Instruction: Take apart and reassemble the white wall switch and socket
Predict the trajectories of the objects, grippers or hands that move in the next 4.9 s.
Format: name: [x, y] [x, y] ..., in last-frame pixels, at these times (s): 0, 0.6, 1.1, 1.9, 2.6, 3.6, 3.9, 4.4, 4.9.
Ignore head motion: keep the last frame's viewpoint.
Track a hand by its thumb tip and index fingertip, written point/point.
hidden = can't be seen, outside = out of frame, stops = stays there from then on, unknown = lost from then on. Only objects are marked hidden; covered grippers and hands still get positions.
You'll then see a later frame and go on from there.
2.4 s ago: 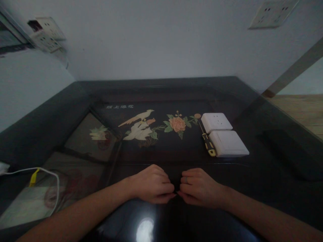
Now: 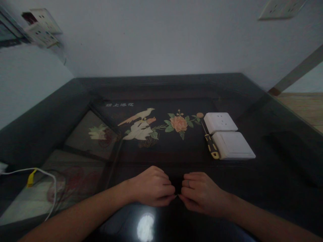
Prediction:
yellow and black screwdriver: [210, 143] [210, 143] [210, 143] [210, 143] [210, 143] [208, 140] [186, 146] [151, 150] [151, 150]
white wall switch: [234, 145] [234, 145] [234, 145] [234, 145] [234, 145] [230, 143] [214, 144] [178, 145] [175, 146]
white wall socket: [221, 122] [221, 122] [221, 122] [221, 122] [221, 122] [218, 122] [206, 122] [174, 122] [172, 124]
left hand: [175, 195]/[165, 197] [175, 195]/[166, 196] [176, 195]/[166, 195] [176, 195]/[166, 196] [172, 191]/[165, 195] [217, 151]/[212, 142] [190, 151]/[187, 148] [152, 154]/[154, 152] [155, 155]/[156, 152]
right hand: [179, 192]/[186, 199] [179, 193]/[186, 199] [179, 192]/[185, 199] [179, 193]/[185, 199] [177, 194]/[185, 198] [227, 129]/[224, 121] [213, 130]/[210, 121] [177, 130]/[176, 121] [182, 142]/[178, 131]

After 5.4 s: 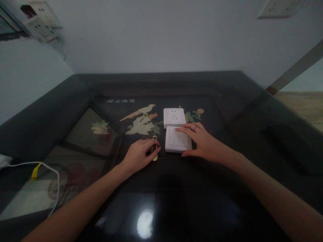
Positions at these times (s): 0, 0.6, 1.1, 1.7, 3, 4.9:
yellow and black screwdriver: [155, 144] [156, 143] [155, 143] [154, 142] [222, 107] hidden
white wall switch: [178, 139] [177, 149] [179, 150] [178, 155] [178, 158] [177, 165]
left hand: [158, 148]/[159, 147] [158, 148]/[160, 146] [158, 147]/[160, 146] [156, 146]/[159, 144] [190, 177]/[167, 133] [182, 187]/[175, 141]
right hand: [182, 154]/[176, 130] [181, 161]/[176, 134] [183, 151]/[178, 139] [180, 158]/[178, 139] [209, 107]/[227, 84] unknown

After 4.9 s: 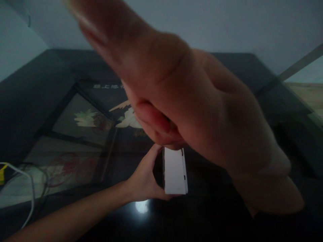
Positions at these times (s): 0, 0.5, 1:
white wall switch: [175, 171] [177, 173] [179, 177]
left hand: [180, 196]/[174, 140] [181, 202]/[175, 149] [184, 200]/[182, 162]

